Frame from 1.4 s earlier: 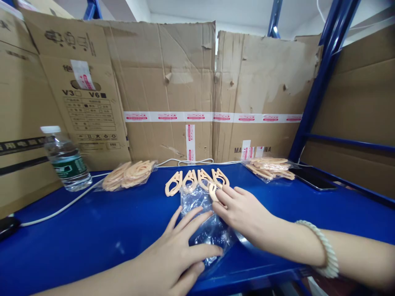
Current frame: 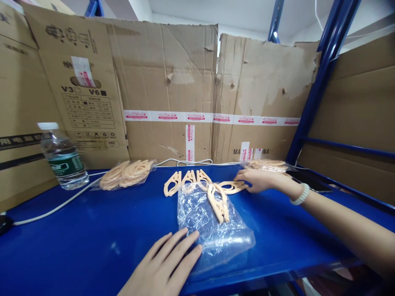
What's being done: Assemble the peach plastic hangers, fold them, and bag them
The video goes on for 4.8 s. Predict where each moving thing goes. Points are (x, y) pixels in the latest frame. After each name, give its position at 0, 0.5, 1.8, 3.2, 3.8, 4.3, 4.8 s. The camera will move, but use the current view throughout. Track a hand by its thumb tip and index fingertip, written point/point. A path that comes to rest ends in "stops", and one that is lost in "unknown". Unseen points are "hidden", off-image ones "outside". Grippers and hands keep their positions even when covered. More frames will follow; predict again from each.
peach folding hanger: (231, 187) (232, 186) (242, 177) (195, 213) stops
peach folding hanger: (204, 180) (204, 180) (204, 180) (204, 180) (217, 181) (248, 184) (231, 250)
left hand: (197, 291)/(205, 248) (197, 293)/(205, 248) outside/(204, 249) (198, 292)/(201, 243) (194, 288)/(202, 246) (185, 279)/(202, 244) (190, 283)/(195, 236)
right hand: (247, 186)/(232, 181) (239, 182)/(238, 181) (252, 170)/(248, 171) (206, 176)/(203, 175) (227, 179)/(222, 179) (265, 178)/(253, 172) outside

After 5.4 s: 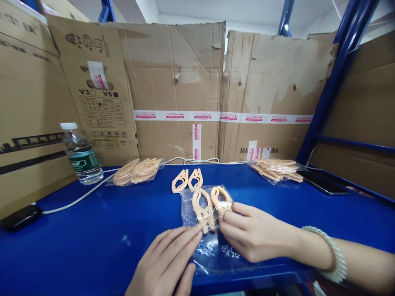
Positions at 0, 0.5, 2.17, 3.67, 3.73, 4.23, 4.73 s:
peach folding hanger: (196, 179) (196, 179) hidden (198, 209) stops
peach folding hanger: (180, 182) (180, 182) (180, 182) (179, 182) (178, 182) (200, 175) (237, 250)
left hand: (187, 258)/(203, 234) (189, 263)/(204, 243) (194, 269)/(202, 233) (200, 274)/(204, 234) (201, 276)/(204, 235) (197, 271)/(204, 234) (196, 271)/(200, 229)
right hand: (223, 234)/(230, 238) (209, 184)/(197, 178) unknown

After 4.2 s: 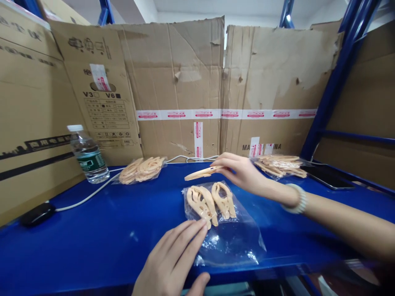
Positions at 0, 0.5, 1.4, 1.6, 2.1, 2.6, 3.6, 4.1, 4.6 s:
peach folding hanger: (202, 173) (240, 243) (214, 212) (219, 197) (222, 199) hidden hidden hidden hidden
clear plastic bag: (222, 225) (222, 225) (222, 225) (222, 225) (222, 225) (217, 233) (157, 198) (139, 187) (150, 167)
left hand: (202, 263)/(208, 229) (201, 263)/(204, 224) (194, 258)/(203, 225) (194, 259)/(205, 226) (192, 251)/(198, 251) (179, 257)/(191, 250) unknown
right hand: (218, 169)/(212, 170) (257, 275)/(253, 283) (215, 253)/(215, 247) (223, 222)/(221, 218) (269, 228)/(259, 227) (254, 224)/(253, 225) unknown

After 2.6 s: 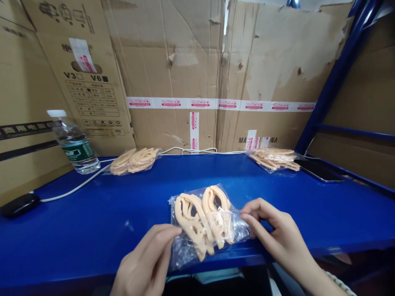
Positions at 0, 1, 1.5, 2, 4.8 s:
clear plastic bag: (207, 224) (149, 189) (129, 178) (142, 158) (141, 154)
clear plastic packaging bag: (274, 158) (274, 158) (274, 158) (274, 158) (220, 174)
bunch of peach hangers: (275, 158) (275, 158) (275, 158) (275, 158) (220, 172)

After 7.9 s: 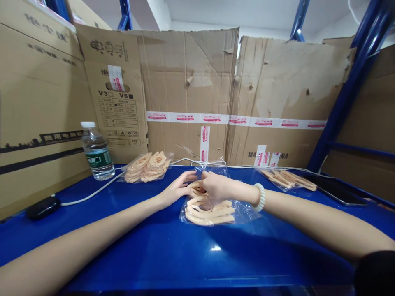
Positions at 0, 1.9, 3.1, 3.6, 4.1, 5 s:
clear plastic packaging bag: (216, 201) (128, 154) (156, 153) stops
bunch of peach hangers: (209, 207) (218, 182) (211, 169) stops
peach folding hanger: hidden hidden hidden (213, 172) (213, 196) (207, 197)
left hand: (193, 192)/(197, 173) (116, 144)/(115, 150) (210, 199)/(213, 185) (207, 191)/(210, 185) (212, 200)/(212, 184) (202, 189)/(199, 199)
right hand: (204, 208)/(206, 196) (211, 177)/(212, 172) (217, 181)/(220, 179) (225, 171)/(225, 176) (228, 184)/(230, 192) (235, 180)/(240, 183)

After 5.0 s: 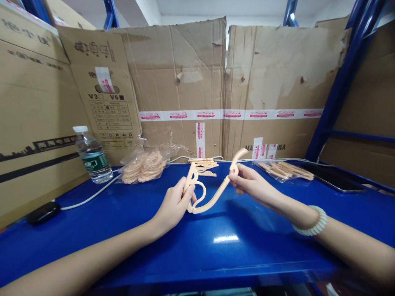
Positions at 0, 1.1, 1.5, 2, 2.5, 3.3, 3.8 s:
peach folding hanger: (201, 193) (195, 237) (194, 236) (190, 202) (189, 212) (199, 216) (206, 199)
peach hanger hook: (238, 160) hidden hidden (244, 173) (237, 182) stops
left hand: (196, 185)/(193, 196) (211, 209)/(209, 223) (212, 207)/(204, 223) (192, 179)/(201, 182) (199, 185)/(201, 181) (200, 185)/(198, 195) (207, 196)/(203, 206)
right hand: (227, 174)/(233, 177) (224, 207)/(219, 213) (224, 216)/(228, 218) (245, 183)/(240, 176) (238, 180)/(235, 172) (209, 234)/(208, 234) (212, 218)/(211, 218)

